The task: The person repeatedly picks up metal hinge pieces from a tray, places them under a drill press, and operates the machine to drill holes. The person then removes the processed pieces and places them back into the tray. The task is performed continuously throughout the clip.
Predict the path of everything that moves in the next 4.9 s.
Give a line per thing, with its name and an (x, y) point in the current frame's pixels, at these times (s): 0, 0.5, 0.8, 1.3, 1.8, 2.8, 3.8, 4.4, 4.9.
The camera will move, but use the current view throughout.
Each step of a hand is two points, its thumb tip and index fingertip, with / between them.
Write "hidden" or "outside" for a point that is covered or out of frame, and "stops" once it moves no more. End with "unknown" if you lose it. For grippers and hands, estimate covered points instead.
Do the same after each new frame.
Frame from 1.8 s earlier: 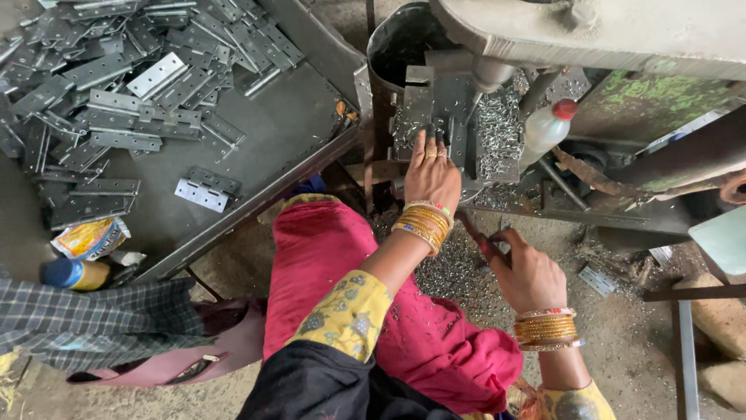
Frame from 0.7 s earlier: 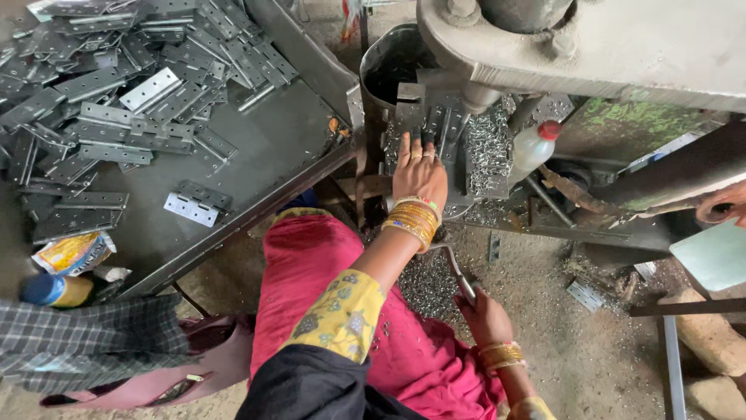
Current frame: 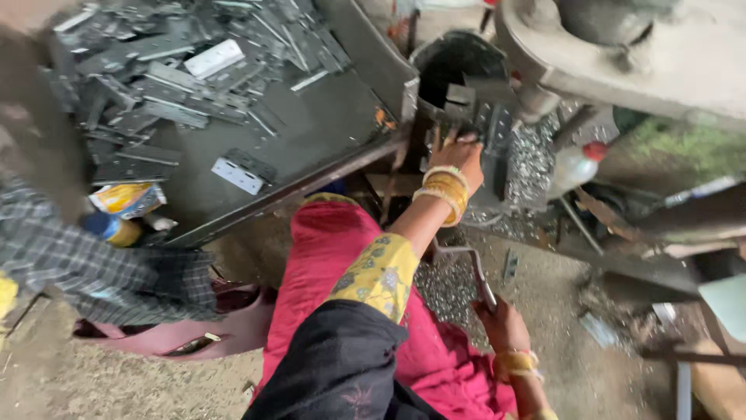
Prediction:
drill press feed lever: (478, 274) (500, 244) (498, 242) (504, 246) (501, 248) (487, 281) (482, 270) (474, 282) (503, 260)
shiny steel hinge: (238, 175) (233, 166) (235, 157) (255, 182) (503, 188) (494, 167) (484, 142) (492, 124) hidden
dark steel hinge: (251, 163) (251, 163) (251, 163) (249, 164) (475, 175) hidden hidden hidden (492, 207)
left hand: (476, 161)/(477, 147) (258, 170)/(227, 155) (255, 158)/(231, 147) (240, 180)/(231, 152) (470, 203)/(512, 190) (474, 196)/(472, 182) (461, 181)/(458, 175) (473, 163)/(473, 153) (465, 229)/(473, 207)
right hand: (479, 310)/(488, 305) (527, 248)/(542, 252) (522, 250)/(538, 255) (523, 252)/(539, 252) (521, 265)/(537, 262) (492, 298)/(502, 300) (483, 305)/(493, 307) (481, 294)/(490, 295) (524, 263)/(543, 250)

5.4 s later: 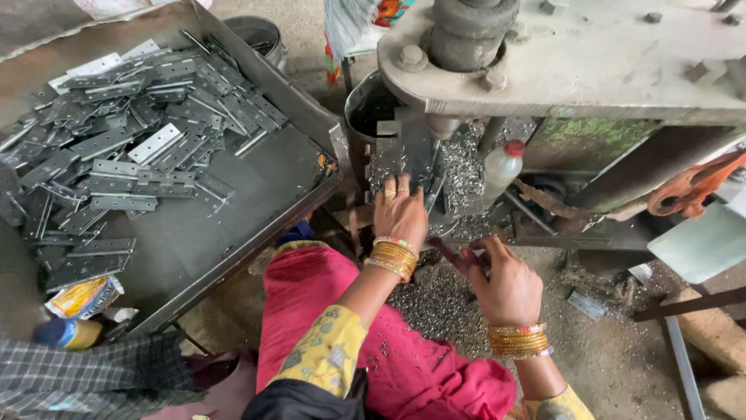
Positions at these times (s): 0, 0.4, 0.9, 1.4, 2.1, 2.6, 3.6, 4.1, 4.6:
drill press feed lever: (450, 254) (446, 259) (449, 279) (446, 282) (445, 295) (455, 275) hidden hidden (484, 251)
dark steel hinge: (430, 192) (412, 184) (411, 180) (408, 167) (411, 156) (418, 153) stops
left hand: (421, 200)/(415, 199) (415, 209)/(408, 203) (409, 212)/(404, 201) (405, 199)/(403, 198) (413, 187)/(408, 178) (340, 230)/(340, 213) (197, 234)/(161, 230) (140, 229)/(88, 227) (198, 232)/(198, 234)
right hand: (472, 260)/(481, 247) (465, 271)/(477, 256) (457, 302)/(467, 300) (451, 306)/(460, 303) (452, 309)/(466, 309) (467, 304)/(479, 280) unknown

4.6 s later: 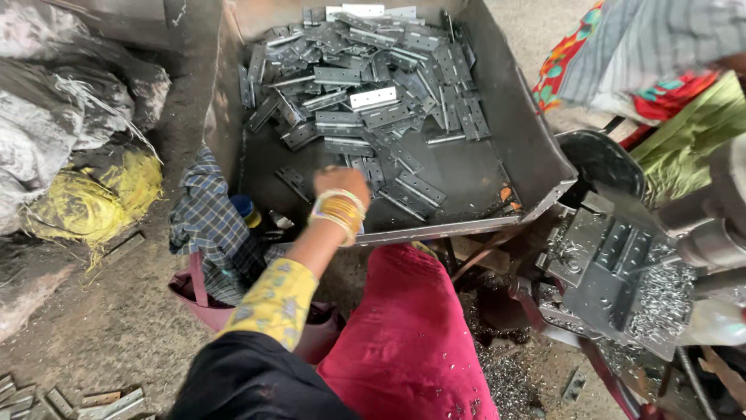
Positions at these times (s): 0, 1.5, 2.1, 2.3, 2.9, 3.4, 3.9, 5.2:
drill press feed lever: (606, 373) (599, 379) (568, 374) (550, 386) (548, 378) (553, 378) (556, 377) (569, 385)
dark steel hinge: (624, 249) (624, 249) (610, 233) (609, 230) (623, 223) hidden hidden hidden
dark steel hinge: hidden (557, 239) (582, 268) (581, 266) (594, 260) (603, 241) (603, 231) (606, 245)
left hand: (355, 188)/(351, 189) (512, 250)/(527, 241) (571, 303)/(563, 283) (562, 295)/(559, 281) (571, 294)/(567, 287) (562, 288)/(561, 278) (570, 276)/(568, 259) (588, 287)/(583, 261)
right hand: (641, 390)/(647, 392) (608, 416)/outside (556, 406)/(583, 402) (550, 414)/outside (542, 411)/(548, 411) (546, 414)/(548, 413) (550, 418)/(556, 418) (581, 414)/(603, 402)

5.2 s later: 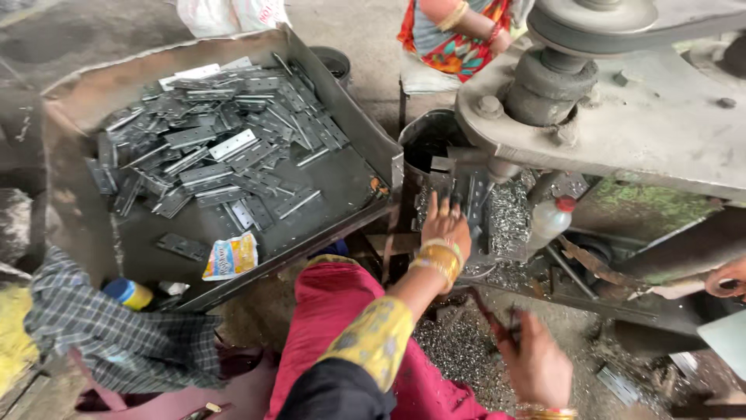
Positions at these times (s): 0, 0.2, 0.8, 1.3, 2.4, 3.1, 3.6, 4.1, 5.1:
drill press feed lever: (487, 315) (493, 298) (489, 296) (487, 289) (483, 315) (482, 330) (485, 313) (499, 289) (518, 293)
grey steel hinge: hidden (479, 250) (463, 228) (463, 219) (463, 207) (469, 198) (466, 177) (477, 191) (477, 191)
left hand: (469, 231)/(461, 212) (464, 271)/(467, 257) (458, 259)/(459, 243) (455, 247)/(455, 236) (455, 239)/(455, 228) (467, 227)/(463, 217) (465, 216)/(468, 201) (267, 242)/(257, 228) (190, 236)/(189, 238)
right hand: (502, 333)/(515, 317) (516, 307)/(530, 288) (512, 311)/(523, 294) (509, 300)/(524, 293) (484, 344)/(496, 346) (479, 351)/(487, 352) (484, 351)/(492, 349) (525, 310)/(536, 287) (553, 300)/(560, 304)

